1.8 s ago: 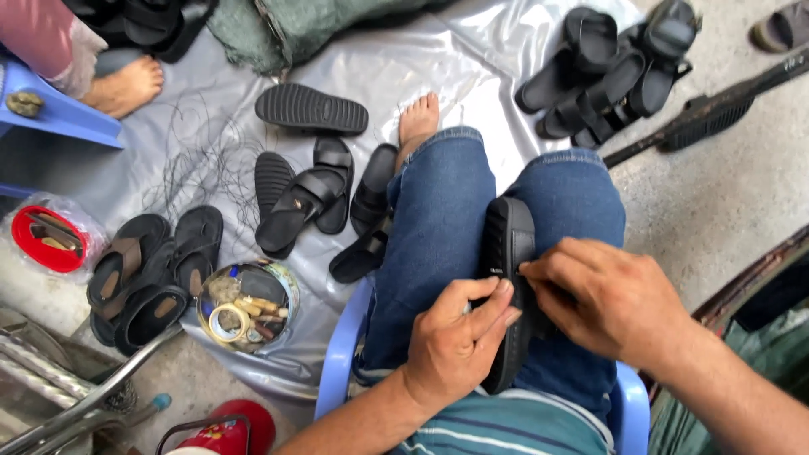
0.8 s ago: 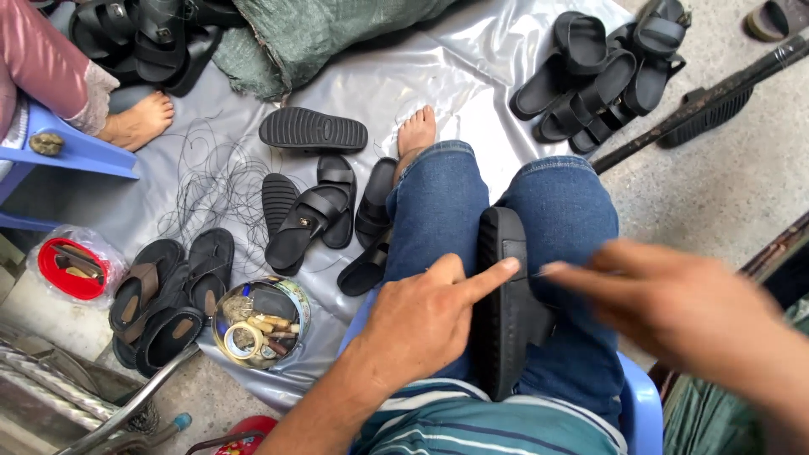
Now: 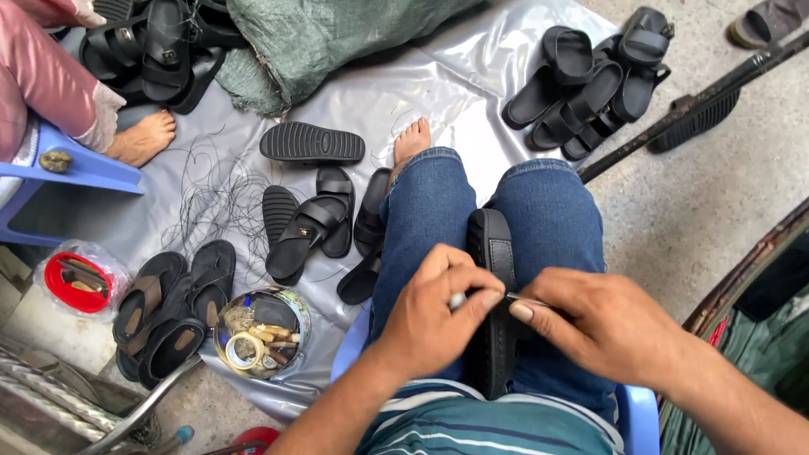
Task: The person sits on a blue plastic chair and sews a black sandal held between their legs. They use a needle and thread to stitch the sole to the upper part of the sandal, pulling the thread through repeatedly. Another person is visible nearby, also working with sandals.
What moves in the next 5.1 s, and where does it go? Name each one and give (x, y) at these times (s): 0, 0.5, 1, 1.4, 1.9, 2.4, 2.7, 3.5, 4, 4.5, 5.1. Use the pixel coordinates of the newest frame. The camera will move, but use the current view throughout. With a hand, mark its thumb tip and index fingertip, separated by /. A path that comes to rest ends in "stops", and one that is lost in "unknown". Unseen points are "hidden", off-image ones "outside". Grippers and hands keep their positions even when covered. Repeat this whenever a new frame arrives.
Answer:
stitching awl needle: (521, 298) (606, 267) (527, 272) (530, 277) (501, 272) (504, 273) (500, 270) (496, 268) hidden hidden (632, 239)
black sewing thread: (506, 297) hidden hidden hidden hidden hidden hidden (482, 283) hidden hidden hidden
left hand: (492, 297)/(498, 289) (493, 323)/(497, 317) (446, 374)/(467, 384) (452, 307)/(479, 274) (465, 296)/(454, 268) (495, 312)/(482, 283) (496, 312)/(488, 285) (464, 307)/(474, 296) (470, 297)/(494, 257) (507, 277)/(505, 279) (473, 325)/(484, 307)
right hand: (522, 308)/(523, 307) (591, 279)/(578, 277) (519, 279)/(510, 268) (517, 273)/(516, 268) (545, 285)/(502, 265) (544, 291)/(505, 263) (531, 282)/(505, 265) (524, 286)/(502, 265) (603, 292)/(542, 251) (543, 299)/(522, 246) (621, 249)/(613, 241)

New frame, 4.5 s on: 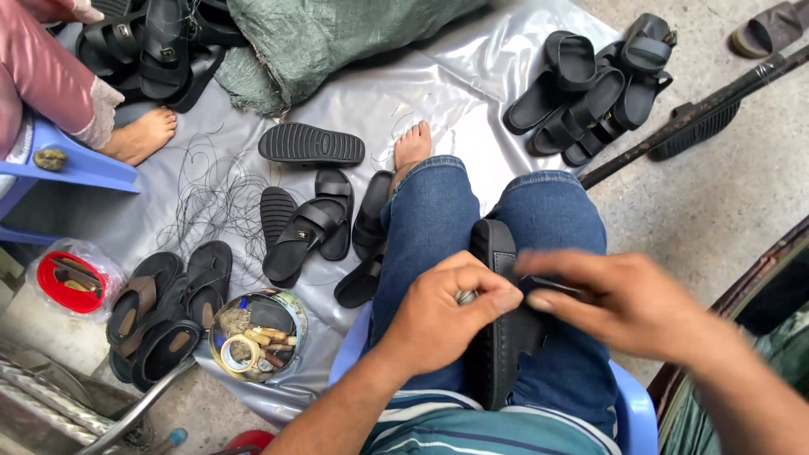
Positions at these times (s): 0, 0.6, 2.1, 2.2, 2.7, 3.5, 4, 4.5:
stitching awl needle: hidden (639, 255) (545, 269) (532, 272) (505, 275) (499, 275) (502, 272) (507, 272)
left hand: (512, 290)/(510, 292) (476, 338)/(487, 320) (361, 301)/(400, 290) (302, 248)/(329, 257) (498, 315)/(481, 286) (493, 316)/(485, 290) (431, 309)/(438, 308) (472, 296)/(504, 255)
right hand: (547, 313)/(527, 258) (627, 264)/(619, 257) (554, 310)/(528, 266) (569, 295)/(528, 262) (554, 290)/(504, 267) (531, 286)/(504, 271) (534, 290)/(511, 264) (538, 295)/(509, 262)

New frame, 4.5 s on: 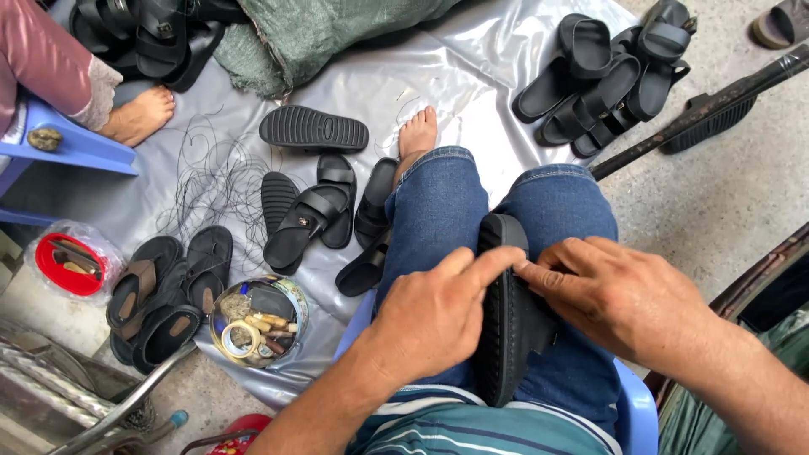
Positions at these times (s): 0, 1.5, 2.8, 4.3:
stitching awl needle: (516, 272) (556, 265) (516, 262) (510, 259)
left hand: (479, 297)/(513, 255) (470, 328)/(486, 330) (507, 306)/(493, 274) (463, 304)/(462, 317)
right hand: (547, 296)/(518, 262) (545, 276)/(543, 265) (563, 283)/(519, 255) (537, 277)/(517, 257)

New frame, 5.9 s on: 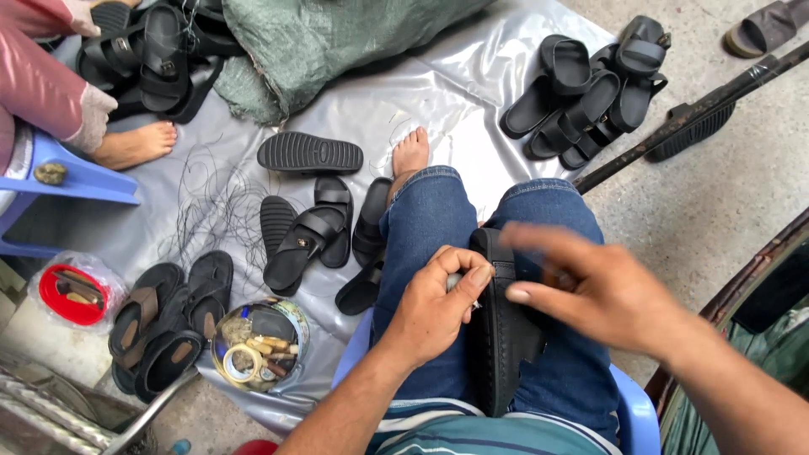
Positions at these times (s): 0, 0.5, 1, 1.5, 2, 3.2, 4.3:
stitching awl needle: (560, 278) (569, 289) (530, 261) (537, 268) (503, 271) stops
left hand: (483, 270)/(484, 281) (486, 314)/(490, 306) (455, 374)/(473, 385) (445, 306)/(469, 273) (499, 320)/(481, 277) (503, 315)/(486, 279) (453, 302)/(459, 289)
right hand: (522, 298)/(516, 253) (541, 297)/(534, 301) (518, 274)/(516, 265) (528, 291)/(529, 271) (552, 283)/(502, 264) (522, 279)/(508, 265) (527, 280)/(510, 265)

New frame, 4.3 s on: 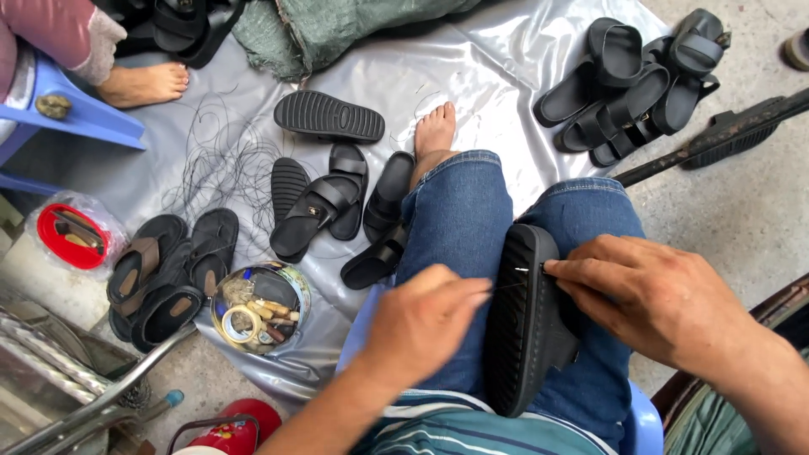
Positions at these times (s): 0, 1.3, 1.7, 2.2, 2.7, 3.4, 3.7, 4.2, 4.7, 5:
black sandal: (525, 320) (537, 330) (539, 329) (542, 328) (537, 330) (535, 324) (533, 326) (536, 322) stops
stitching awl needle: (537, 269) (590, 266) (603, 279) (614, 284) (597, 288) (577, 256) (575, 273) (578, 249) (542, 262) (541, 261)
black sewing thread: (508, 286) (574, 248) (577, 236) (564, 273) hidden hidden hidden hidden hidden hidden
left hand: (482, 299)/(490, 286) (559, 290)/(558, 260) (559, 279)/(560, 268) (549, 278)/(557, 265) (533, 324)/(540, 320) (477, 403)/(504, 403) (529, 330)/(511, 252) (384, 278)/(417, 266) (532, 312)/(518, 272) (530, 309)/(529, 278)
right hand: (568, 286)/(550, 268) (644, 301)/(588, 251) (633, 313)/(590, 243) (571, 296)/(567, 303) (563, 293)/(560, 295) (568, 267)/(565, 257) (577, 278)/(555, 256) (602, 295)/(568, 242) (592, 282)/(542, 254) (581, 279)/(545, 254)

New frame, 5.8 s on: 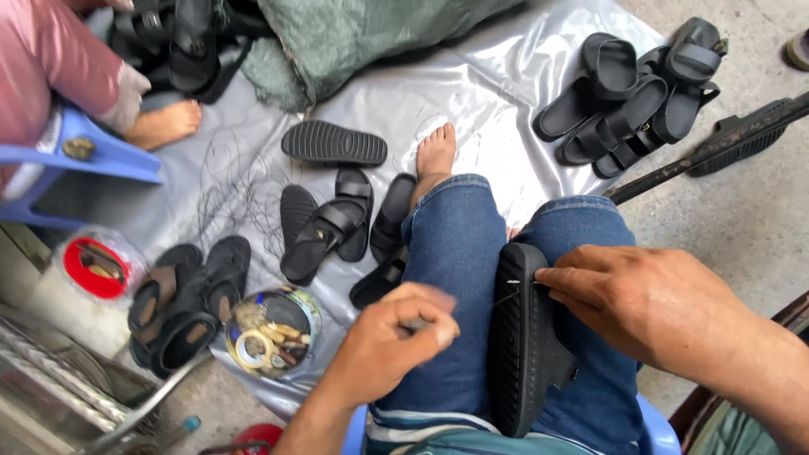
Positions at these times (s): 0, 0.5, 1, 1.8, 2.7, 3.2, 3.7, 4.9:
black sandal: (526, 339) (531, 344) (543, 348) (547, 354) (537, 349) stops
stitching awl needle: (531, 282) (532, 279) (569, 268) (550, 294) (620, 178) (578, 236) (542, 285) (531, 281)
black sewing thread: (497, 300) (514, 286) (591, 250) (552, 305) (532, 261) hidden hidden hidden
left hand: (449, 326)/(455, 329) (506, 304)/(511, 269) (545, 308)/(541, 262) (545, 323)/(547, 311) (525, 343)/(514, 273) (420, 284)/(431, 314) (516, 328)/(518, 255) (508, 314)/(504, 263)
right hand: (561, 299)/(540, 276) (558, 296)/(538, 272) (646, 297)/(581, 248) (552, 304)/(567, 304) (577, 195)/(577, 220) (632, 185)/(624, 178) (592, 310)/(546, 283) (551, 301)/(540, 284)

